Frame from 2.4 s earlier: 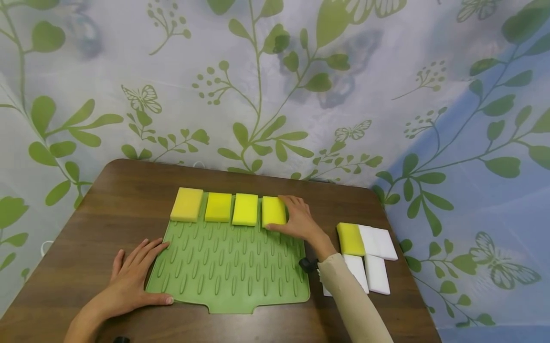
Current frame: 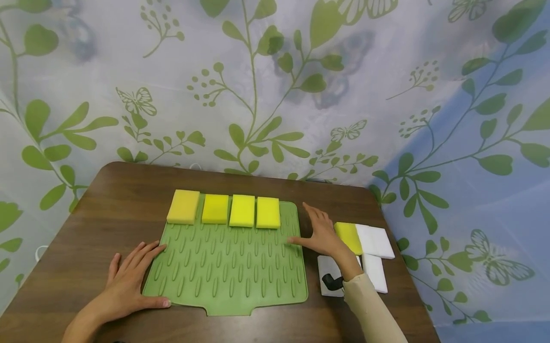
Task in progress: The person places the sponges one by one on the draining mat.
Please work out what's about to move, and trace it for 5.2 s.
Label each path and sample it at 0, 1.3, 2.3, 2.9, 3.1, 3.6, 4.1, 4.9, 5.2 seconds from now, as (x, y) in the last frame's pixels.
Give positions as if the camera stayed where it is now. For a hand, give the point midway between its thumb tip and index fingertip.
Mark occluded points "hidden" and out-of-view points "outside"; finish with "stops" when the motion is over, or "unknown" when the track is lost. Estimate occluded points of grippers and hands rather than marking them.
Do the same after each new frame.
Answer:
yellow sponge: (348, 237) (349, 240) (336, 231) (337, 232) (335, 230) (322, 224) (301, 218) (292, 215) (292, 215)
right hand: (301, 222) (356, 239) (342, 231) (342, 232) (340, 231) (327, 225) (306, 218) (296, 215) (296, 215)

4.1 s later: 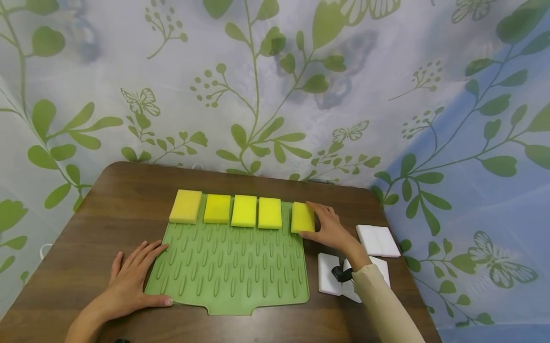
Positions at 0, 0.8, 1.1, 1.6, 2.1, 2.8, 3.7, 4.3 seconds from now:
right hand: (307, 219) (298, 216) (298, 216) (300, 217) (313, 225) (330, 260) (334, 277) (333, 273)

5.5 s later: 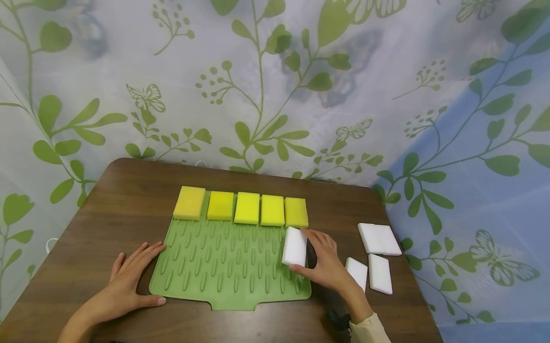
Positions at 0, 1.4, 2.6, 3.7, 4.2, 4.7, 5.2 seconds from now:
white sponge: (295, 248) (201, 246) (177, 243) stops
right hand: (299, 248) (205, 245) (181, 244) (225, 240) (304, 250) (346, 264) (356, 274)

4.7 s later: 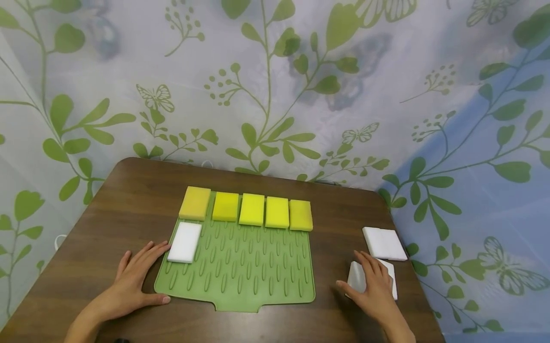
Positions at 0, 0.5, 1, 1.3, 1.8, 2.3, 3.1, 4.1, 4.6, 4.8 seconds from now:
white sponge: (357, 279) (358, 281) (359, 283) (358, 283) (351, 277) (316, 262) (253, 253) (219, 246) stops
right hand: (350, 268) (361, 278) (362, 283) (363, 285) (355, 277) (322, 264) (258, 253) (222, 247) stops

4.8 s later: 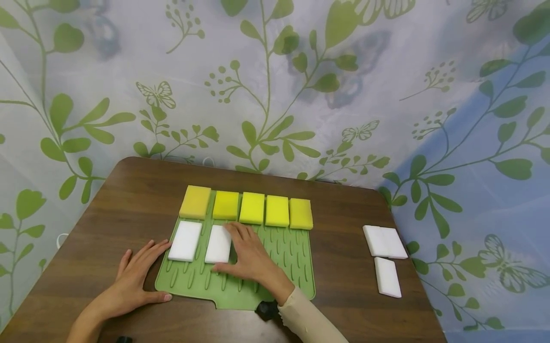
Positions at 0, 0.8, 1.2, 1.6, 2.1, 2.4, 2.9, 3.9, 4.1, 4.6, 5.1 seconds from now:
white sponge: (388, 276) (388, 276) (388, 276) (388, 276) (388, 276) (386, 273) (375, 273) (364, 264) (354, 259) (319, 248) (279, 245)
right hand: (222, 246) (242, 247) (279, 245) (335, 247) (387, 258) (392, 265) (381, 270) (367, 264) (357, 258) (321, 246) (280, 246)

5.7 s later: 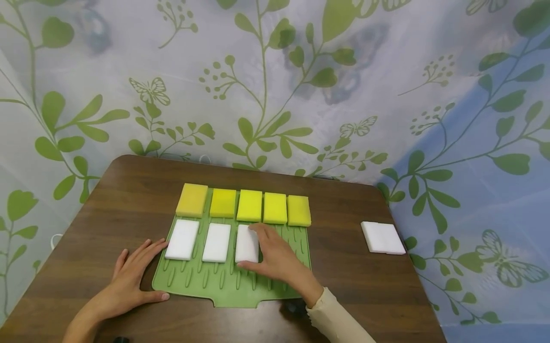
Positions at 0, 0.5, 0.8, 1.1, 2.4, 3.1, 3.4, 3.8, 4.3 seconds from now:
pair of white sponges: (382, 238) (382, 238) (382, 238) (382, 238) (382, 238) (378, 233) (377, 235) (371, 238) (364, 238)
right hand: (247, 246) (243, 246) (243, 246) (243, 246) (317, 232) (374, 228) (374, 234) (368, 238) (363, 237)

